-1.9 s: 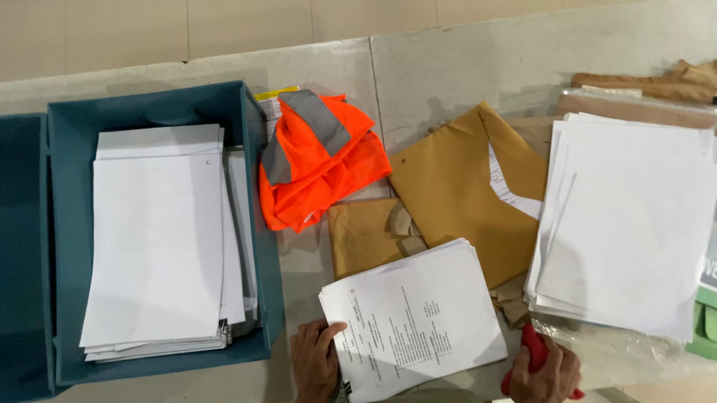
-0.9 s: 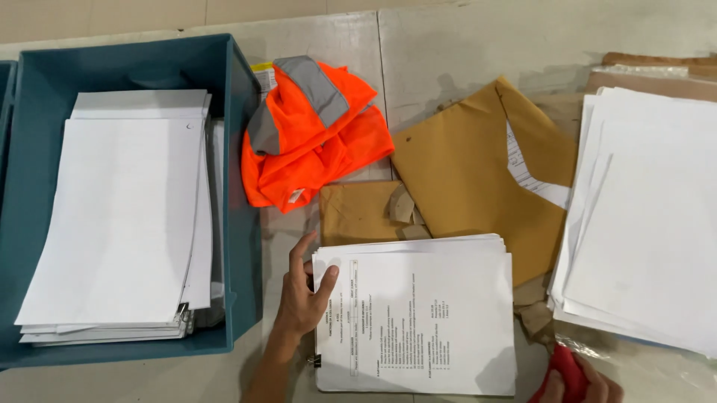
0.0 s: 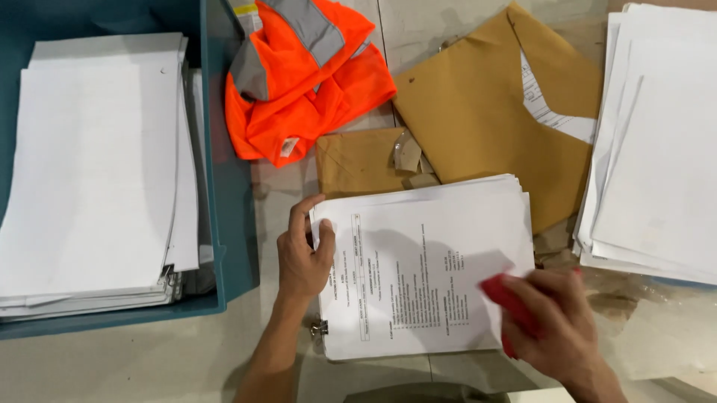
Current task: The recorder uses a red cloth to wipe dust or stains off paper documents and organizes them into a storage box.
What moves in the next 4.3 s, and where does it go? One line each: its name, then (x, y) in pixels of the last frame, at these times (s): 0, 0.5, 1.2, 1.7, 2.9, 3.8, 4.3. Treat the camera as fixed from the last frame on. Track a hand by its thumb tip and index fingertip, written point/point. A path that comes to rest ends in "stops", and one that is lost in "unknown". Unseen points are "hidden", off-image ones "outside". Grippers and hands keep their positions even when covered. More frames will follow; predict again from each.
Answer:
red cloth: (518, 306) (405, 230) (473, 205) (384, 217) (429, 200) (488, 202) (358, 268)
left hand: (328, 224)/(320, 198) (321, 218)/(314, 187) (314, 205)/(319, 196) (308, 200)/(318, 201) (297, 203)/(318, 196) (294, 204)/(318, 196) (282, 208)/(317, 197)
right hand: (507, 312)/(512, 278) (384, 251)/(371, 216) (447, 208)/(450, 171) (365, 235)/(344, 202) (401, 211)/(391, 176) (457, 201)/(458, 166) (348, 289)/(322, 253)

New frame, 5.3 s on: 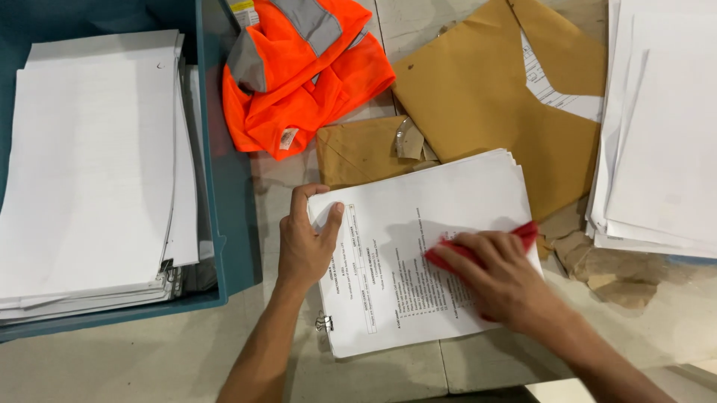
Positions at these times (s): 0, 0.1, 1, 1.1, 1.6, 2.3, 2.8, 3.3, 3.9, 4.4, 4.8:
red cloth: (476, 257) (436, 253) (396, 313) (405, 326) (508, 337) (655, 291) (522, 271) (519, 282) (511, 290) (442, 216) (337, 208)
printed paper stack with binder clip: (426, 254) (427, 253) (431, 252) (431, 251) (421, 281) (416, 244) (407, 246) (408, 248) (405, 252) (414, 251) (416, 251)
left hand: (340, 205)/(324, 192) (340, 205)/(325, 192) (343, 206)/(328, 192) (346, 210)/(324, 186) (351, 345)/(317, 313) (333, 331)/(343, 324) (319, 274)/(285, 247) (330, 273)/(301, 239) (330, 274)/(292, 231) stops
right hand: (468, 276)/(440, 242) (421, 279)/(392, 244) (392, 344)/(356, 319) (407, 363)/(369, 337) (505, 341)/(490, 286) (661, 281)/(706, 239) (516, 267)/(520, 223) (523, 266)/(529, 220) (495, 291)/(499, 245) (420, 213)/(427, 178) (329, 221)/(296, 190)

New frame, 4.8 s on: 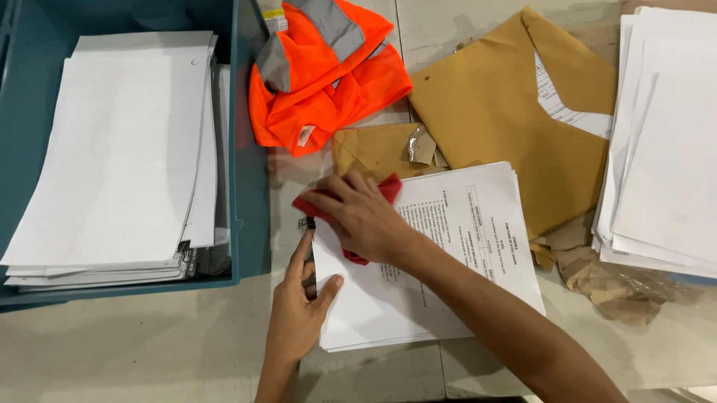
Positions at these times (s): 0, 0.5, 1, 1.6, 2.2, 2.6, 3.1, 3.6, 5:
red cloth: (350, 210) (389, 209) (492, 215) (377, 215) (486, 208) (367, 248) (486, 225) (432, 232) (460, 261)
left hand: (343, 277)/(309, 228) (343, 275)/(308, 227) (343, 275)/(307, 228) (343, 275)/(309, 228) (344, 274)/(309, 229) (336, 269)/(307, 232) (339, 270)/(309, 230) (330, 264)/(312, 236) (345, 278)/(313, 234)
right hand: (341, 223)/(311, 190) (381, 223)/(346, 191) (471, 217)/(464, 183) (368, 234)/(340, 199) (462, 210)/(463, 165) (350, 260)/(329, 225) (465, 226)/(460, 189) (407, 242)/(402, 207) (448, 271)/(432, 232)

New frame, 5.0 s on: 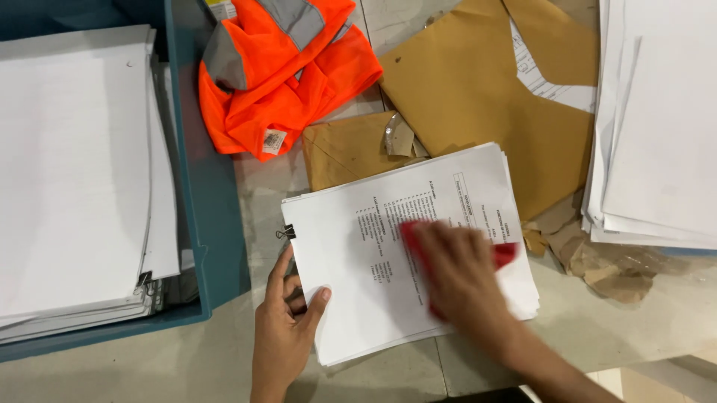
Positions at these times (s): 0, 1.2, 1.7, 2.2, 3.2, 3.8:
red cloth: (448, 255) (423, 310) (551, 280) (459, 286) (528, 239) (480, 228)
printed paper stack with binder clip: (409, 254) (405, 256) (224, 178) (13, 250) (78, 187) (78, 187)
left hand: (327, 288)/(287, 242) (336, 292)/(323, 282) (182, 321)/(153, 288) (29, 321)/(14, 301) (135, 301)/(121, 286) (399, 239)/(385, 191)
right hand: (436, 266)/(415, 228) (420, 349)/(387, 318) (533, 262)/(552, 225) (438, 279)/(441, 254) (512, 232)/(508, 190) (471, 219)/(475, 181)

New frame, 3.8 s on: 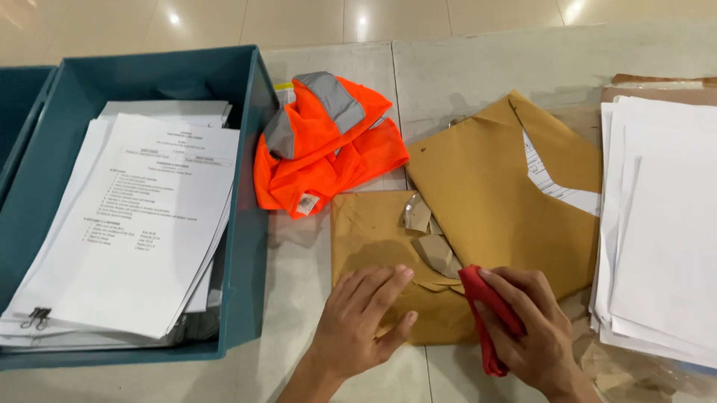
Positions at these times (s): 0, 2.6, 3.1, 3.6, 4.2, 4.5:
red cloth: (490, 316) hidden hidden outside outside outside
loose stack of blank white papers: (663, 229) (663, 229) outside outside outside outside
left hand: (413, 313)/(406, 269) (661, 275)/(616, 235) (668, 277)/(625, 220) (651, 276)/(610, 223) (657, 275)/(625, 214) (628, 274)/(588, 208)

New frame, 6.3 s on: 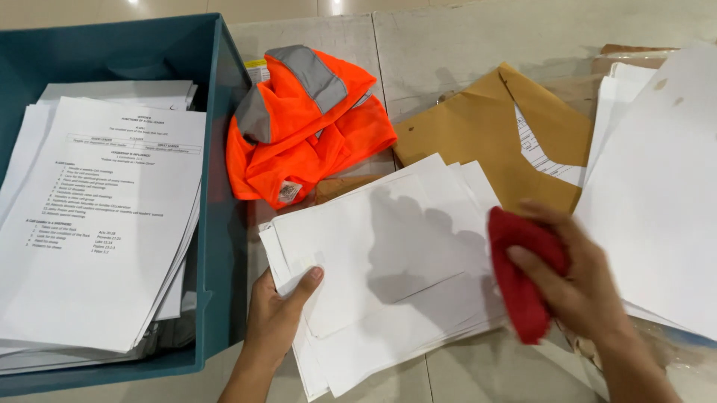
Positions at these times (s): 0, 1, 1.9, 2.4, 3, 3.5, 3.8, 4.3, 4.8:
red cloth: (524, 272) (527, 370) stops
loose stack of blank white papers: (381, 274) (391, 266) (393, 269) (396, 272) (376, 277) (397, 274) (396, 278) (369, 263) (430, 209)
white sheet with brown stains: (661, 190) (661, 190) outside (716, 224) (545, 247) (419, 284) (408, 283) (382, 279) (437, 230)
left hand: (320, 270)/(315, 262) (313, 270)/(305, 262) (314, 274)/(304, 267) (316, 271)/(307, 260) (312, 267)/(306, 255) (250, 259)/(286, 245) (298, 288)/(284, 244) (315, 304)/(289, 265) (277, 293)/(256, 269)
right hand: (515, 251)/(524, 208) (497, 381)/(478, 323) (632, 320)/(630, 251) (716, 264)/(711, 240) (428, 261)/(408, 204) (310, 286)/(318, 230) (387, 277)/(376, 241) (434, 230)/(470, 164) (536, 219)/(540, 192)

